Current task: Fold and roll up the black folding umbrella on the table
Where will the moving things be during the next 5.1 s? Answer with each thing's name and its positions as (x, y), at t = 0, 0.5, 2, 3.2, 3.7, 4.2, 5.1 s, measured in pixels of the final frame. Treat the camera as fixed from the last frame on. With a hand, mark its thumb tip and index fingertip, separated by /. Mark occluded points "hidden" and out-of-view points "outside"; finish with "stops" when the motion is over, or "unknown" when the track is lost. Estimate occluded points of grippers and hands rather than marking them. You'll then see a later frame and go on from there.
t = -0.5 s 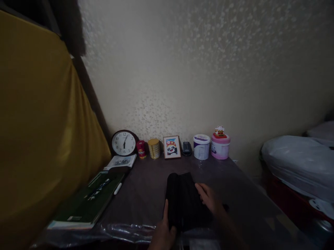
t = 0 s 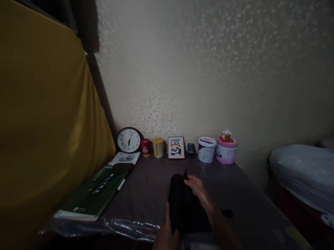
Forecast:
black folding umbrella: (185, 203) (184, 202) (183, 206) (183, 205) (182, 203) (180, 202) (178, 203)
left hand: (174, 231)/(165, 205) (174, 232)/(169, 214) (172, 232)/(170, 210) (174, 239)/(167, 209) (174, 234)/(166, 208) (173, 233)/(165, 208) (172, 232)/(163, 213)
right hand: (185, 180)/(185, 177) (164, 185)/(166, 178) (175, 179)/(172, 176) (205, 194)/(203, 195) (197, 190)/(196, 193) (189, 180)/(186, 179) (165, 182)/(167, 176)

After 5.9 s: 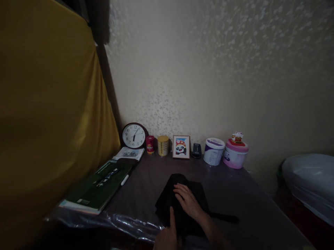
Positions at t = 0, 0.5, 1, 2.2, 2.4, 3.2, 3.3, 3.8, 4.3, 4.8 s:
left hand: (175, 237)/(170, 208) (175, 237)/(169, 209) (175, 241)/(174, 218) (176, 178)/(175, 177) (176, 177)/(175, 177) (184, 201)/(184, 194) (182, 204)/(181, 195) (183, 220)/(173, 202) (181, 219)/(173, 203) (178, 221)/(175, 207)
right hand: (177, 194)/(173, 191) (176, 180)/(173, 175) (171, 220)/(163, 215) (172, 224)/(165, 217) (172, 225)/(165, 217) (171, 229)/(163, 223) (172, 235)/(165, 234) (217, 207)/(210, 201) (203, 196)/(202, 193) (181, 185)/(182, 180)

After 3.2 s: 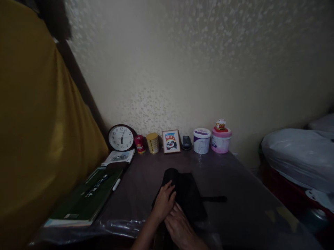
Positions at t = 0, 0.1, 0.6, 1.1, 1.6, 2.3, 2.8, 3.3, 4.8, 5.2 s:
left hand: (175, 192)/(176, 186) (174, 195)/(174, 186) (176, 210)/(167, 195) (175, 209)/(167, 196) (172, 212)/(169, 199) (173, 209)/(171, 204) (173, 212)/(170, 209) (172, 223)/(165, 212) (175, 215)/(166, 197) (176, 215)/(166, 198)
right hand: (165, 221)/(157, 217) (166, 226)/(159, 226) (206, 191)/(200, 187) (193, 184)/(192, 182) (171, 178)/(173, 173) (165, 181)/(165, 175) (169, 180)/(165, 178) (166, 181)/(163, 176) (196, 185)/(194, 184) (189, 180)/(188, 180)

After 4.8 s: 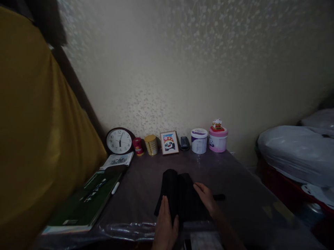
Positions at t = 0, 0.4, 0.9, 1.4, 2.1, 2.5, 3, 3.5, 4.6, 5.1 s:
left hand: (174, 216)/(165, 199) (175, 216)/(165, 199) (172, 220)/(165, 200) (173, 220)/(166, 208) (168, 225)/(167, 202) (168, 228)/(164, 205) (169, 225)/(161, 209) (169, 203)/(170, 197) (173, 218)/(169, 202) (165, 214)/(168, 209)
right hand: (195, 185)/(193, 184) (187, 180)/(186, 180) (170, 175)/(170, 172) (162, 181)/(162, 175) (163, 187)/(159, 186) (167, 178)/(164, 175) (162, 193)/(159, 192) (162, 223)/(153, 215) (185, 223)/(176, 216) unknown

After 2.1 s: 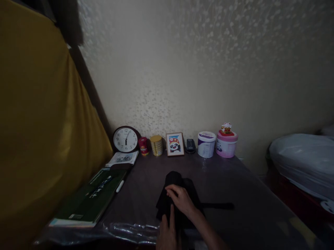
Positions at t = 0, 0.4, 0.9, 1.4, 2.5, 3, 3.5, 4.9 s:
black folding umbrella: (178, 200) (179, 200) (178, 201) (181, 201) (182, 202) (185, 206) (179, 198) (182, 205)
left hand: (172, 231)/(171, 206) (172, 233)/(168, 209) (173, 231)/(165, 213) (175, 208)/(175, 202) (178, 225)/(174, 207) (171, 219)/(174, 214) (169, 219)/(166, 205) (181, 233)/(165, 202)
right hand: (169, 190)/(165, 189) (173, 181)/(169, 178) (167, 196)/(163, 194) (167, 229)/(157, 219) (190, 230)/(181, 222) unknown

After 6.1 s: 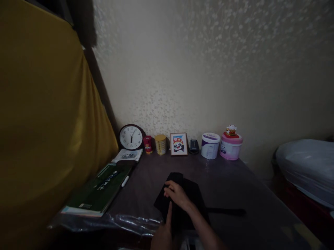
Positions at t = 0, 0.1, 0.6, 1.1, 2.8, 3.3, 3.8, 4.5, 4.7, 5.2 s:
black folding umbrella: (181, 202) (181, 202) (181, 203) (182, 202) (183, 202) (179, 193) (180, 192) (178, 198) stops
left hand: (174, 233)/(169, 204) (173, 233)/(168, 205) (172, 237)/(163, 208) (172, 235)/(163, 213) (175, 216)/(171, 200) unknown
right hand: (166, 189)/(164, 185) (168, 196)/(164, 196) (171, 181)/(168, 180) (164, 197)/(162, 199) (199, 196)/(197, 194) (182, 186)/(182, 180) (171, 188)/(174, 181) (169, 185)/(166, 184) (176, 191)/(171, 192) (168, 187)/(163, 189)

